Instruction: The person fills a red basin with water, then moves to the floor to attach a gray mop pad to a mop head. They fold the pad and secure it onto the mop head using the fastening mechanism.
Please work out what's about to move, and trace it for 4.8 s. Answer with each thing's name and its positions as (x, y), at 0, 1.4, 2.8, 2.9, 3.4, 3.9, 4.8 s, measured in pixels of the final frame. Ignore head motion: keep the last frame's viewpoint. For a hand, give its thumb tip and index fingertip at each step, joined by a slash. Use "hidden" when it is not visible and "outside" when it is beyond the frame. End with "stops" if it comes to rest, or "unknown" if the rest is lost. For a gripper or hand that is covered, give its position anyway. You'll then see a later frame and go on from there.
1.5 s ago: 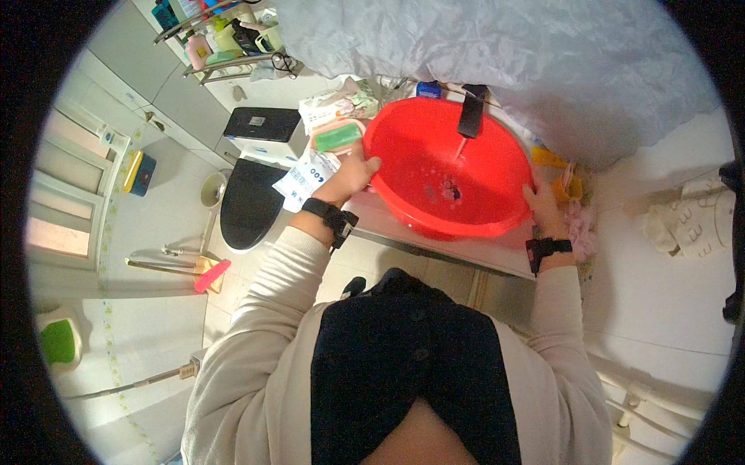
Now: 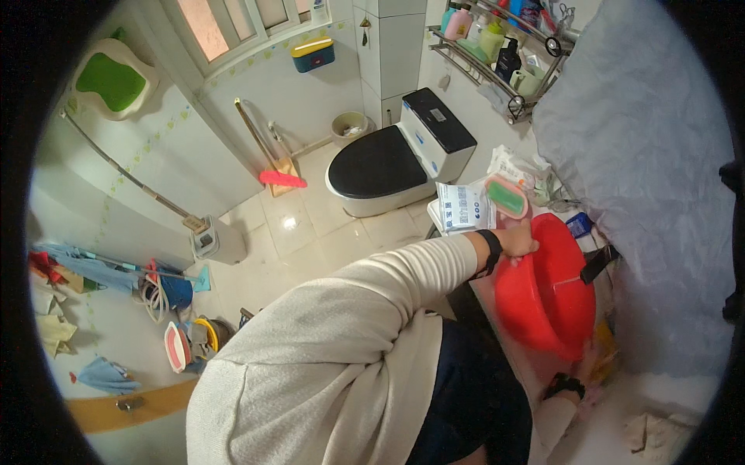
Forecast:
left hand: (536, 246)/(523, 230) (522, 240)/(525, 224) (525, 238)/(525, 235) (527, 234)/(529, 229) (508, 227)/(511, 216) (519, 224)/(528, 219) (562, 203)/(557, 209)
right hand: (589, 336)/(588, 326) (576, 343)/(587, 333) (579, 336)/(588, 322) (577, 338)/(588, 324) (571, 335)/(585, 320) (571, 341)/(593, 324) (561, 339)/(555, 336)

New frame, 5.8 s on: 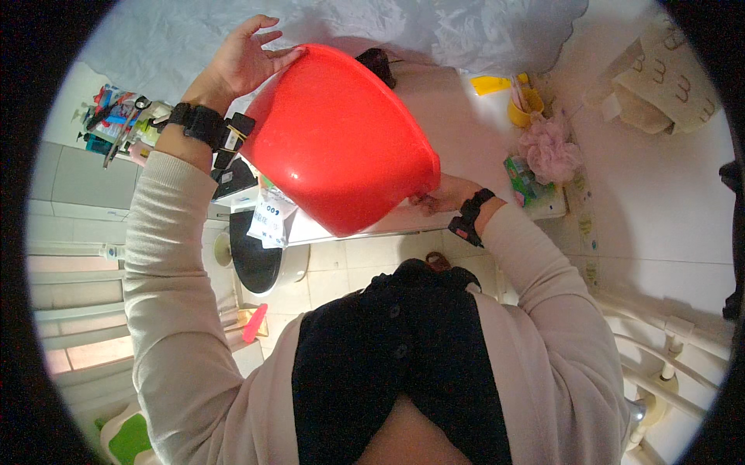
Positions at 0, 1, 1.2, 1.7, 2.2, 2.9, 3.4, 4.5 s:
red plastic basin: (338, 139) (381, 166) (382, 160) (386, 153) (387, 151) (383, 154) (381, 157) (375, 159)
left hand: (274, 22)/(286, 33) (312, 170)/(312, 178) (313, 165)/(315, 172) (318, 159)/(320, 170) (317, 157)/(322, 166) (315, 161)/(322, 169) (311, 170)/(317, 170) (308, 166)/(312, 176)
right hand: (403, 186)/(408, 191) (458, 129)/(443, 116) (457, 126)/(440, 111) (468, 122)/(457, 105) (470, 119)/(463, 108) (465, 122)/(460, 103) (463, 124)/(464, 111) (449, 123)/(435, 118)

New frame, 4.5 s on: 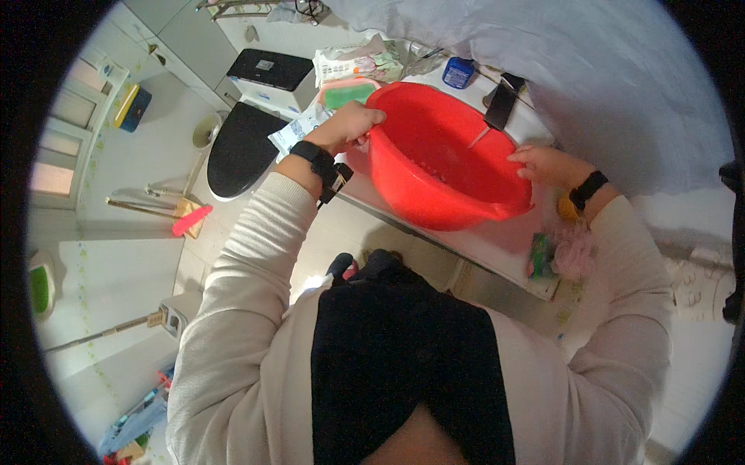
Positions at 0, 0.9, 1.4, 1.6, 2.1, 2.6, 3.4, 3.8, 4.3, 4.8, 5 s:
red plastic basin: (446, 157) (449, 141) (446, 136) (446, 136) (449, 141) (446, 145) (446, 144) (448, 145) stops
left hand: (382, 116)/(378, 127) (428, 183)/(409, 167) (428, 185)/(406, 172) (428, 183)/(406, 171) (420, 183)/(403, 167) (419, 180)/(400, 168) (419, 180)/(400, 165) stops
right hand: (522, 176)/(512, 163) (475, 176)/(473, 174) (414, 182)/(405, 188) (443, 209)/(431, 217) (407, 184)/(394, 187) (404, 161)/(393, 162) (404, 171)/(393, 170) (454, 160)/(444, 153) (468, 157)/(457, 151) (520, 217)/(502, 213) (521, 178)/(503, 165)

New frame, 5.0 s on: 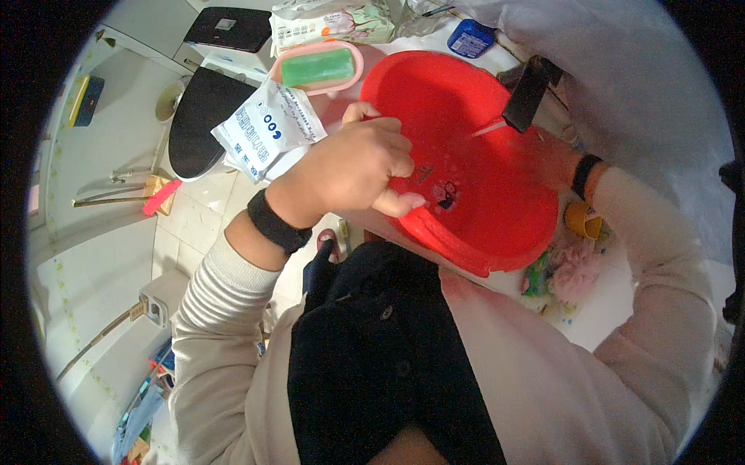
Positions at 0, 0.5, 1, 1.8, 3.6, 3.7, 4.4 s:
red plastic basin: (459, 160) (449, 152) (457, 157) (451, 154) (440, 124) stops
left hand: (408, 204)/(385, 180) (373, 150)/(366, 113) (398, 168)/(378, 138) (396, 157)/(365, 108) (408, 120)/(407, 48) (399, 114)/(398, 44) (410, 163)/(383, 117)
right hand: (529, 177)/(509, 157) (527, 205)/(519, 196) (496, 240)/(483, 230) (465, 166)/(458, 162) (462, 180)/(461, 158) (464, 185)/(466, 162) (433, 214)/(428, 204)

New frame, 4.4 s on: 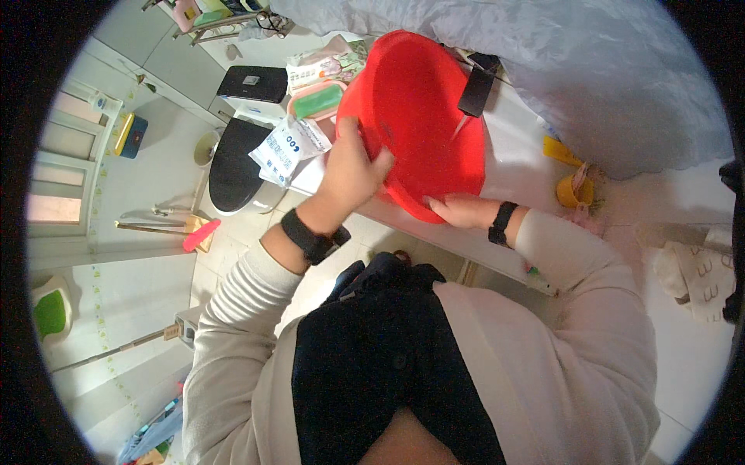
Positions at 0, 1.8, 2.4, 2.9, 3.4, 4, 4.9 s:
left hand: (385, 149)/(362, 121) (371, 133)/(345, 111) (397, 161)/(365, 126) (403, 159)/(372, 133) (403, 162)/(372, 132) (396, 153)/(368, 123) (404, 91)/(380, 79)
right hand: (425, 203)/(426, 203) (474, 203)/(459, 186) (463, 229)/(462, 212) (442, 222)/(435, 216) (456, 116)/(452, 108) (474, 151)/(483, 124) (481, 191)/(467, 183)

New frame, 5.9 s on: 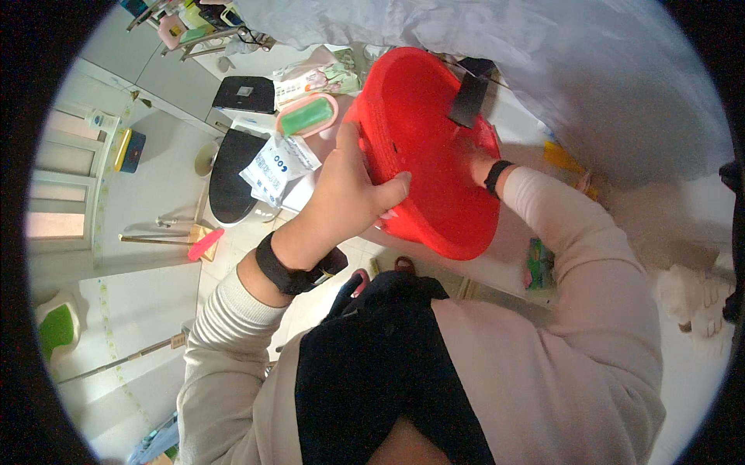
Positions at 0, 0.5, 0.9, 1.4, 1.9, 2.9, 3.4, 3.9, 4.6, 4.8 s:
red plastic basin: (424, 151) (421, 148) (425, 149) (421, 153) (393, 166) (360, 155) (203, 188) (203, 222) (183, 243) (179, 256)
left hand: (396, 176)/(376, 131) (398, 166)/(369, 120) (398, 166)/(369, 123) (426, 139)/(397, 99) (461, 92)/(455, 94) (476, 81)/(449, 70) (136, 223)/(136, 192) (167, 284)/(167, 261) (213, 302)/(204, 298) (227, 303)/(219, 308)
right hand: (460, 171)/(452, 162) (482, 165)/(476, 148) (496, 200)/(491, 184) (462, 194)/(455, 185) (429, 225)/(417, 205) (389, 199)/(375, 170) (441, 86)/(445, 57) (318, 106)/(319, 81) (179, 190)/(173, 190) (181, 209)/(174, 206)

